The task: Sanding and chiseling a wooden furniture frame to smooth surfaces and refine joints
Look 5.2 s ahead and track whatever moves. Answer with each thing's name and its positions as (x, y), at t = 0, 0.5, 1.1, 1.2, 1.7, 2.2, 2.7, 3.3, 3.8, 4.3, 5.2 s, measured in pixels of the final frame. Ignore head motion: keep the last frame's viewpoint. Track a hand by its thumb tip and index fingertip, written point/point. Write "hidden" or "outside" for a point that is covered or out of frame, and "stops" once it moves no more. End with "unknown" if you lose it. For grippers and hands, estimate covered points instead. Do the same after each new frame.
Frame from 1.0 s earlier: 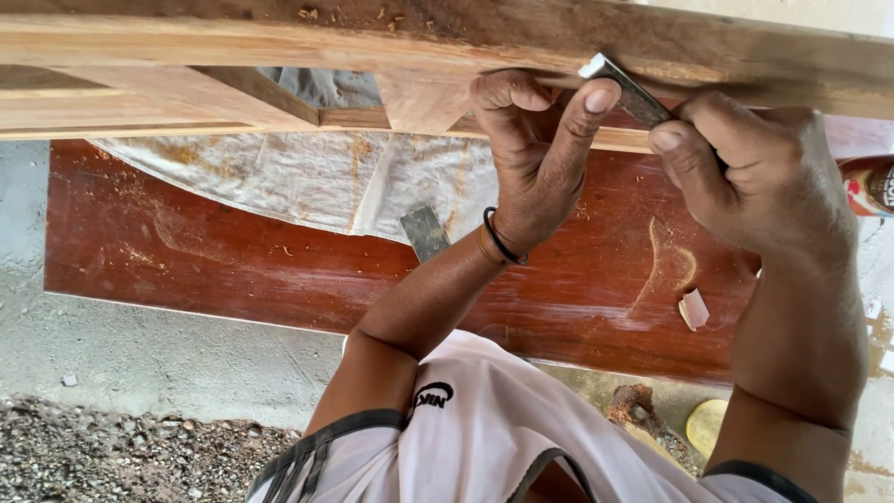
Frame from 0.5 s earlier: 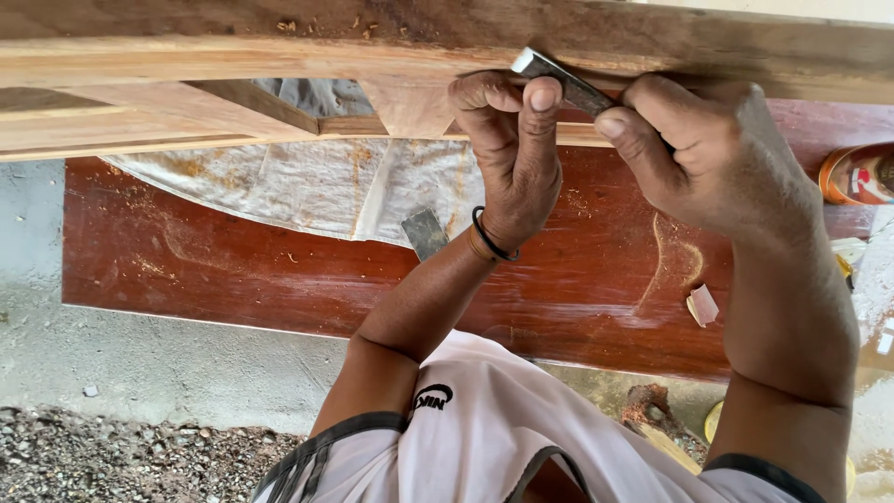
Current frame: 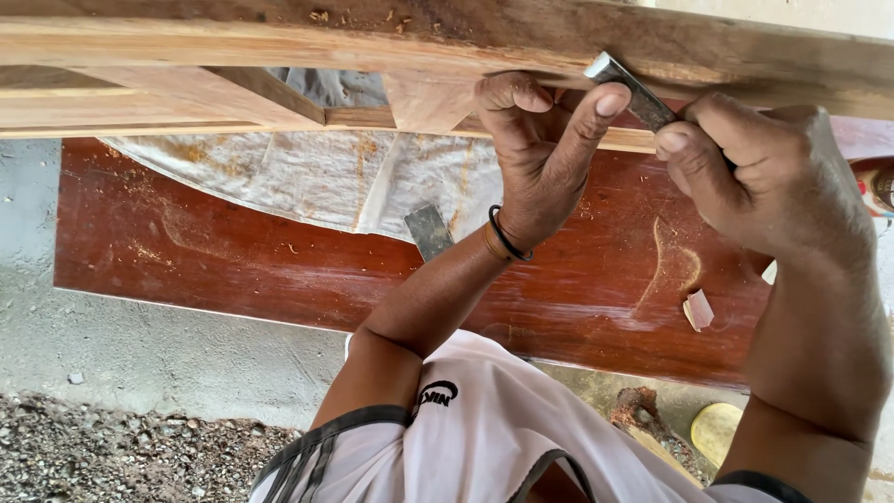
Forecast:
metal chisel with blue-grey handle: (659, 119) (671, 119) (674, 117) (672, 113) (653, 103) (635, 111) (564, 135) (789, 154) (762, 145) (755, 137) outside
left hand: (611, 105)/(539, 108) (623, 110)/(538, 107) (620, 107)/(538, 105) (612, 98)/(537, 104) (587, 94)/(538, 103) (589, 96)/(538, 104) (503, 118)/(520, 78) (606, 97)/(549, 104) (682, 120)/(557, 110) (665, 107)/(553, 108) (681, 79)/(556, 90)
right hand: (666, 128)/(704, 172) (679, 132)/(715, 176) (684, 125)/(719, 171) (680, 119)/(721, 170) (661, 113)/(702, 153) (657, 120)/(698, 165) (593, 148)/(646, 174) (768, 168)/(752, 193) (744, 146)/(740, 181) (738, 135)/(750, 181) (864, 155)/outside

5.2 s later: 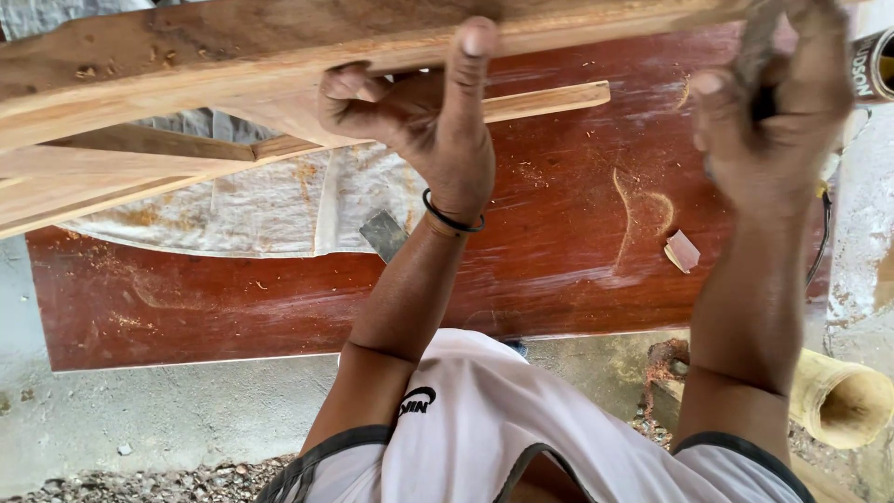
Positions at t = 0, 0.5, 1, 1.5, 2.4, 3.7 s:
metal chisel with blue-grey handle: (754, 63) (628, 77) (527, 194) (503, 242) stops
small folded piece of sandpaper: (682, 251) (682, 251) (682, 251) (682, 251) (653, 260) (395, 17)
left hand: (477, 38)/(363, 81) (423, 47)/(337, 74) (439, 57)/(365, 83) (423, 56)/(355, 86) (360, 54)/(369, 38) (342, 60)/(391, 29)
right hand: (701, 64)/(756, 18) (587, 82)/(638, 45) (537, 203)/(531, 216) (566, 211)/(577, 211) (640, 262)/(666, 271) (409, 43)/(416, 39)

